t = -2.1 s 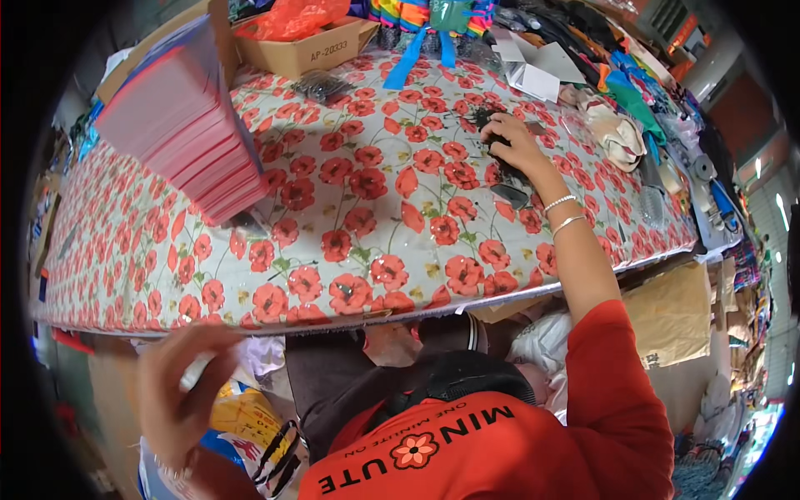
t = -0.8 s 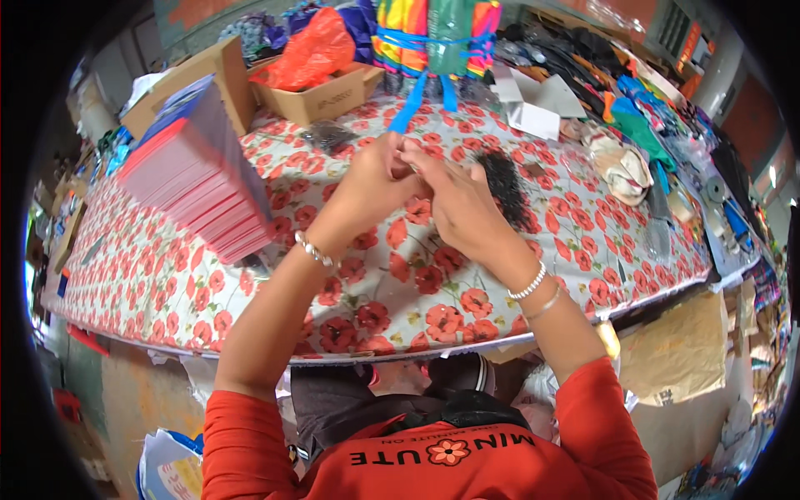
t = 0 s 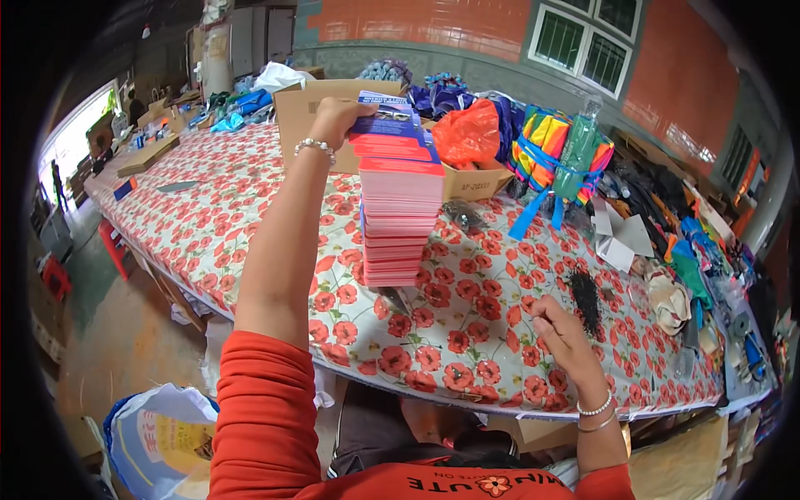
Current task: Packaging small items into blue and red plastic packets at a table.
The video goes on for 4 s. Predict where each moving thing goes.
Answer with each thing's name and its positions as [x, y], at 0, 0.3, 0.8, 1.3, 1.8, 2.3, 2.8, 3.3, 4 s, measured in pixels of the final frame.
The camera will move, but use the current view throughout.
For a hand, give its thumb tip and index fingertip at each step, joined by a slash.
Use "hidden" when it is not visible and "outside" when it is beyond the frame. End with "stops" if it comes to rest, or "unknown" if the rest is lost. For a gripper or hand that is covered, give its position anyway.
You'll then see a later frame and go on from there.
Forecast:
blue and red printed card: [388, 121] [388, 118] [367, 66] [507, 342] [508, 366] [503, 364] [512, 337] [489, 385] [502, 392]
thin black tag fastener: hidden hidden hidden hidden hidden hidden hidden [526, 296] [537, 310]
left hand: [383, 109]/[375, 110] [377, 85]/[373, 86] [346, 44]/[351, 36] [478, 334]/[490, 270] [482, 353]/[496, 297] [488, 310]/[503, 291] [496, 293]/[507, 289] [508, 307]/[514, 302] [520, 322]/[528, 316]
right hand: [538, 323]/[537, 322] [529, 320]/[527, 321] [539, 302]/[538, 302] [528, 284]/[527, 277] [531, 286]/[532, 275] [515, 316]/[513, 306] [523, 313]/[523, 305] [538, 305]/[534, 287] [541, 315]/[533, 304]

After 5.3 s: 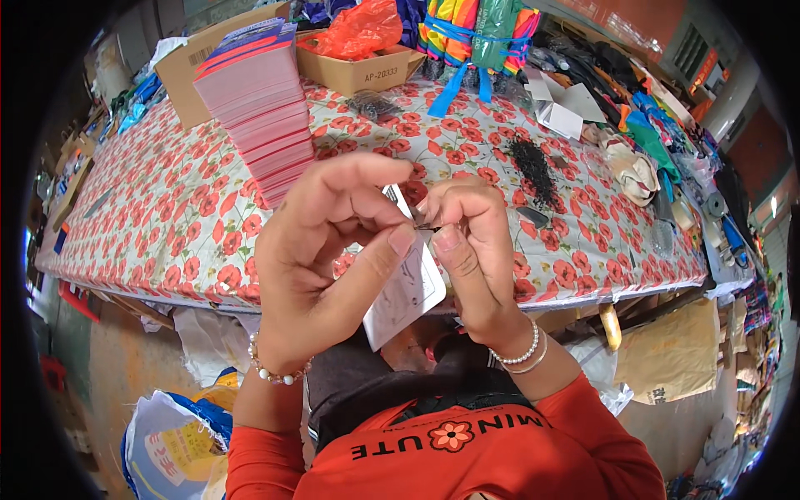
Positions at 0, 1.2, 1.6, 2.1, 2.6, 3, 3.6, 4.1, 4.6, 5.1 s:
blue and red printed card: [404, 281] [419, 277] [171, 388] hidden hidden hidden hidden hidden hidden hidden
blue and red printed card: [244, 41] [244, 41] [244, 41] [244, 41] [244, 41] [244, 41] [244, 41] [244, 41] [268, 48] [262, 24]
thin black tag fastener: [425, 227] [444, 216] hidden hidden hidden hidden hidden hidden hidden hidden
left hand: [401, 250]/[406, 178] [427, 230]/[417, 166] [137, 441]/[127, 413] [193, 469]/[192, 461] [133, 374]/[128, 355] [438, 186]/[436, 184] [475, 142]/[462, 146] [467, 166]/[460, 165] [253, 30]/[245, 38] [224, 1]/[225, 6]
right hand: [439, 230]/[431, 217] [442, 229]/[433, 218] [512, 226]/[473, 247] [739, 230]/[739, 232] [680, 231]/[671, 239] [498, 157]/[492, 147] [515, 155]/[511, 141] [493, 167]/[481, 139] [477, 197]/[473, 196] [457, 216]/[455, 216]

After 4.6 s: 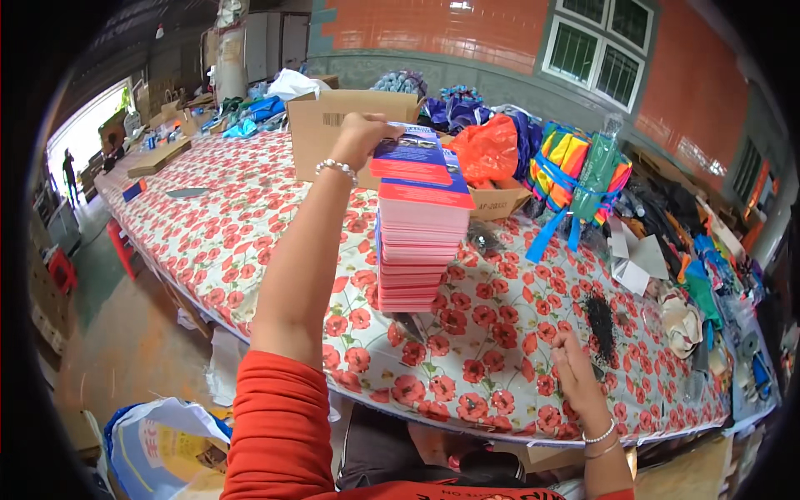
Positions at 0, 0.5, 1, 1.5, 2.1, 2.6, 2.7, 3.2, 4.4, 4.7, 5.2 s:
blue and red printed card: [410, 152] [418, 133] [418, 86] [498, 357] [498, 365] [520, 381] [509, 379] [531, 377] [520, 366] [521, 376] [505, 424]
thin black tag fastener: hidden hidden hidden hidden hidden hidden [536, 320] [550, 332] [547, 320] [565, 347] [559, 343]
left hand: [400, 128]/[389, 130] [385, 87]/[384, 93] [379, 6]/outside [498, 350]/[501, 307] [503, 360]/[519, 324] [527, 329]/[539, 318] [522, 312]/[531, 307] [529, 337]/[539, 306] [531, 326]/[538, 305] [549, 357]/[553, 346] [543, 363]/[546, 351]
right hand: [558, 354]/[553, 352] [538, 366]/[536, 365] [567, 320]/[563, 318] [551, 311]/[551, 303] [543, 318]/[543, 310] [548, 334]/[544, 330] [551, 334]/[545, 332] [562, 335]/[557, 332] [568, 342]/[561, 337] [573, 349]/[574, 335] [579, 348]/[563, 330]

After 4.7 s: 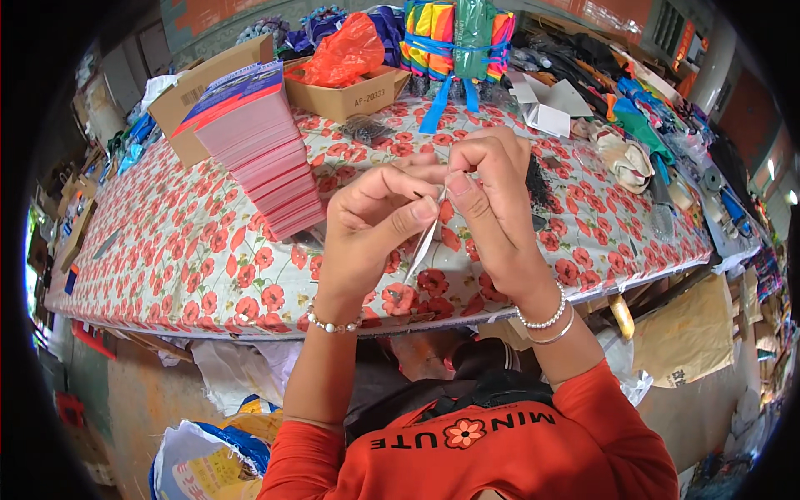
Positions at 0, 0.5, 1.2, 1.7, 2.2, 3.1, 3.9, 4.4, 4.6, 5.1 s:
blue and red printed card: [425, 244] [430, 304] [392, 193] [438, 274] [420, 268] [449, 280] [165, 469] hidden hidden hidden
thin black tag fastener: [441, 187] [433, 186] [430, 200] [420, 229] [428, 232] [447, 228] hidden hidden hidden hidden
left hand: [429, 207]/[428, 192] [425, 216]/[425, 201] [407, 228]/[413, 205] [407, 246]/[394, 182] [404, 247]/[375, 158] [433, 239]/[411, 145] outside/[162, 499] [204, 485]/[202, 478] [171, 474]/[168, 466] [396, 246]/[403, 240]
right hand: [449, 184]/[447, 170] [454, 180]/[434, 169] [446, 197]/[433, 187] [431, 227]/[422, 214] [438, 234]/[428, 221] [453, 230]/[444, 223] [367, 199]/[356, 200] [384, 217]/[378, 212] [464, 154]/[458, 137] [500, 180]/[501, 172]

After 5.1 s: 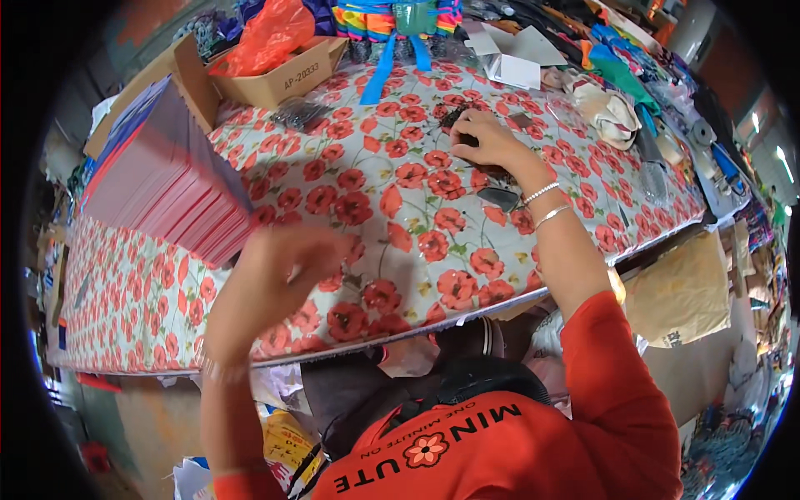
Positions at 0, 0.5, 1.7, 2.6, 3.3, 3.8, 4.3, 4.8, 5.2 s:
blue and red printed card: [128, 122] [128, 122] [126, 144] [301, 318] [307, 299] [284, 255] [291, 296] [355, 369] [343, 381]
thin black tag fastener: hidden hidden hidden hidden hidden hidden [214, 244] [230, 254] [245, 263]
left hand: [321, 267]/[328, 258] [387, 134]/[376, 135] [99, 142]/[99, 147] [249, 328]/[211, 273] [270, 304]/[241, 259] [249, 274]/[238, 242] [206, 262]/[210, 247] [273, 274]/[274, 257] [239, 277]/[242, 258]
right hand: [453, 146]/[453, 135] [451, 143]/[454, 137] [422, 189]/[417, 187] [272, 244]/[267, 236] [265, 225]/[265, 215] [257, 261]/[252, 254] [254, 263]/[255, 253] [255, 246]/[260, 228] [268, 246]/[256, 225]

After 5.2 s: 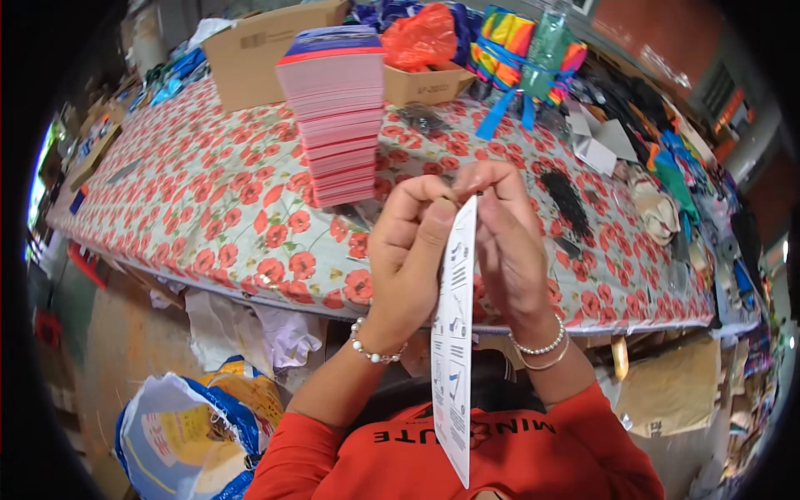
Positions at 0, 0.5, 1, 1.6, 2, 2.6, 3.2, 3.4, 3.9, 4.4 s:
blue and red printed card: [455, 331] [454, 336] [450, 293] [461, 287] [457, 280] [466, 305] [351, 301] [186, 408] hidden hidden
thin black tag fastener: [455, 200] [481, 211] [463, 218] [472, 243] [474, 245] [486, 256] [338, 263] hidden hidden hidden
right hand: [491, 196]/[475, 180] [491, 218]/[481, 195] [482, 227]/[476, 213] [476, 250]/[476, 231] [476, 252]/[476, 235] [483, 260]/[482, 250] [412, 274]/[383, 228] [417, 238]/[380, 202] [396, 237]/[371, 233] [539, 192]/[535, 182]

